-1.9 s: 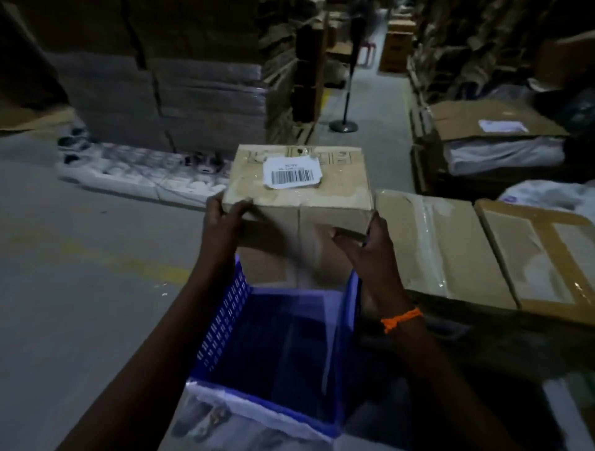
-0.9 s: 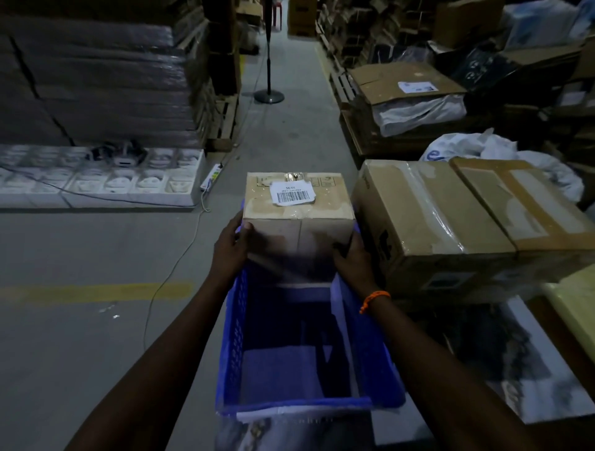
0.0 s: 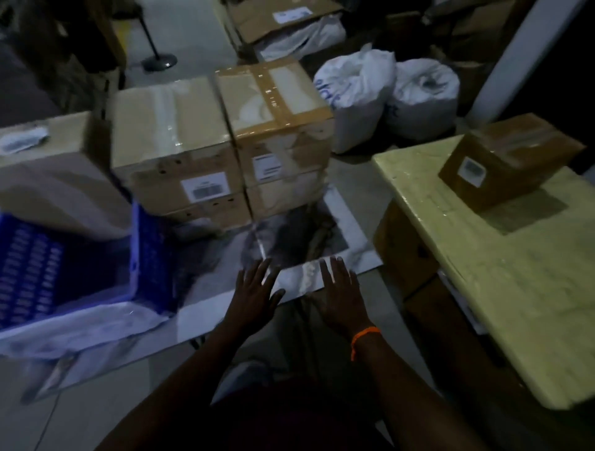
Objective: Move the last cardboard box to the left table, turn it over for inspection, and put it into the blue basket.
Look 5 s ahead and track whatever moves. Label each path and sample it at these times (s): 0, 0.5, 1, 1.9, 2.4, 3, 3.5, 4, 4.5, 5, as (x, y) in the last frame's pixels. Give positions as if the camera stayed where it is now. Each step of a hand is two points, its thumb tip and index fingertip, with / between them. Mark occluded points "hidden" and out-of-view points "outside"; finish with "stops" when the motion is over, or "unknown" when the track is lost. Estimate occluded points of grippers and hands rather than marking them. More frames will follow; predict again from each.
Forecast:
brown cardboard box with hazard labels: (507, 162) (507, 162) (507, 162) (506, 161) (463, 175) (329, 239) (311, 237) (315, 233) (326, 242) (321, 235)
left hand: (283, 289)/(276, 270) (411, 252)/(405, 239) (473, 192)/(462, 185) (491, 160)/(473, 157) (437, 172)/(434, 170) (285, 274)/(293, 259) (267, 273)/(254, 271) (292, 262)/(257, 267) (296, 266)/(264, 274) (303, 249)/(256, 260)
right hand: (312, 285)/(323, 266) (430, 260)/(450, 250) (502, 189)/(521, 195) (564, 138)/(563, 164) (528, 156)/(529, 163) (388, 206)/(389, 208) (372, 209)/(370, 206) (383, 201)/(375, 195) (399, 185)/(373, 185) (380, 200)/(369, 186)

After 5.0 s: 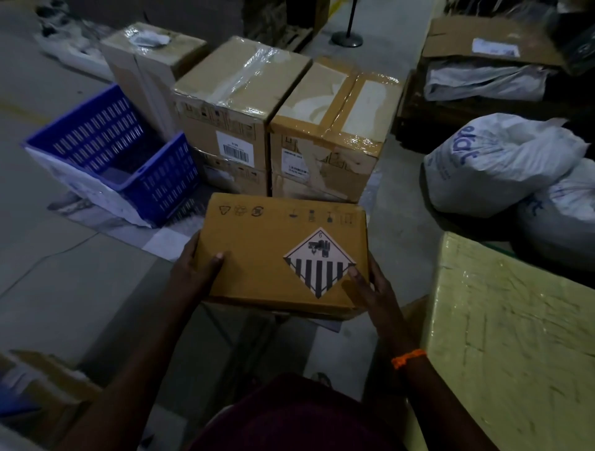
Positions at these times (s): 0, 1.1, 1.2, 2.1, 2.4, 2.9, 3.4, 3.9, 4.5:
brown cardboard box with hazard labels: (284, 255) (276, 261) (275, 262) (278, 262) (277, 262) (273, 268) (271, 270) (273, 271) (263, 240)

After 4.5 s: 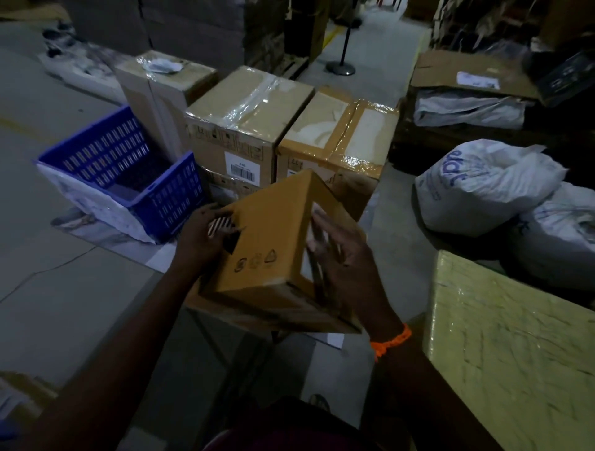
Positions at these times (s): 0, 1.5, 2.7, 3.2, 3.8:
brown cardboard box with hazard labels: (277, 256) (271, 254) (279, 292) (266, 286) (255, 250)
left hand: (229, 227)/(229, 211) (221, 216)/(215, 209) (243, 318)/(218, 315) (227, 294)/(184, 274) (202, 292)/(194, 279)
right hand: (311, 241)/(317, 210) (308, 236)/(312, 226) (342, 278)/(332, 274) (299, 271)/(295, 228) (331, 263)/(316, 251)

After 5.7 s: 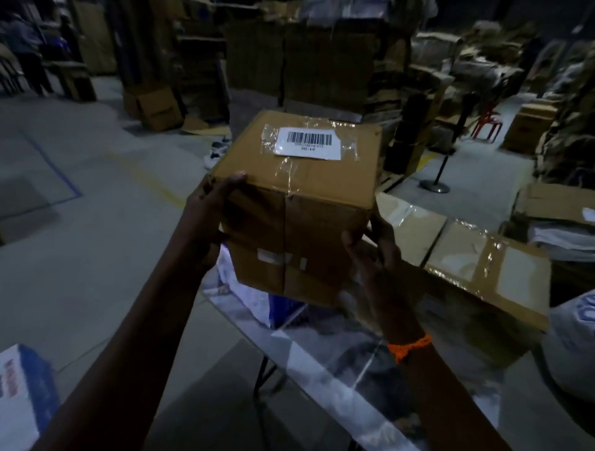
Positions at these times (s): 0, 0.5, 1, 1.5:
brown cardboard box with hazard labels: (296, 206) (282, 198) (275, 194) (276, 219)

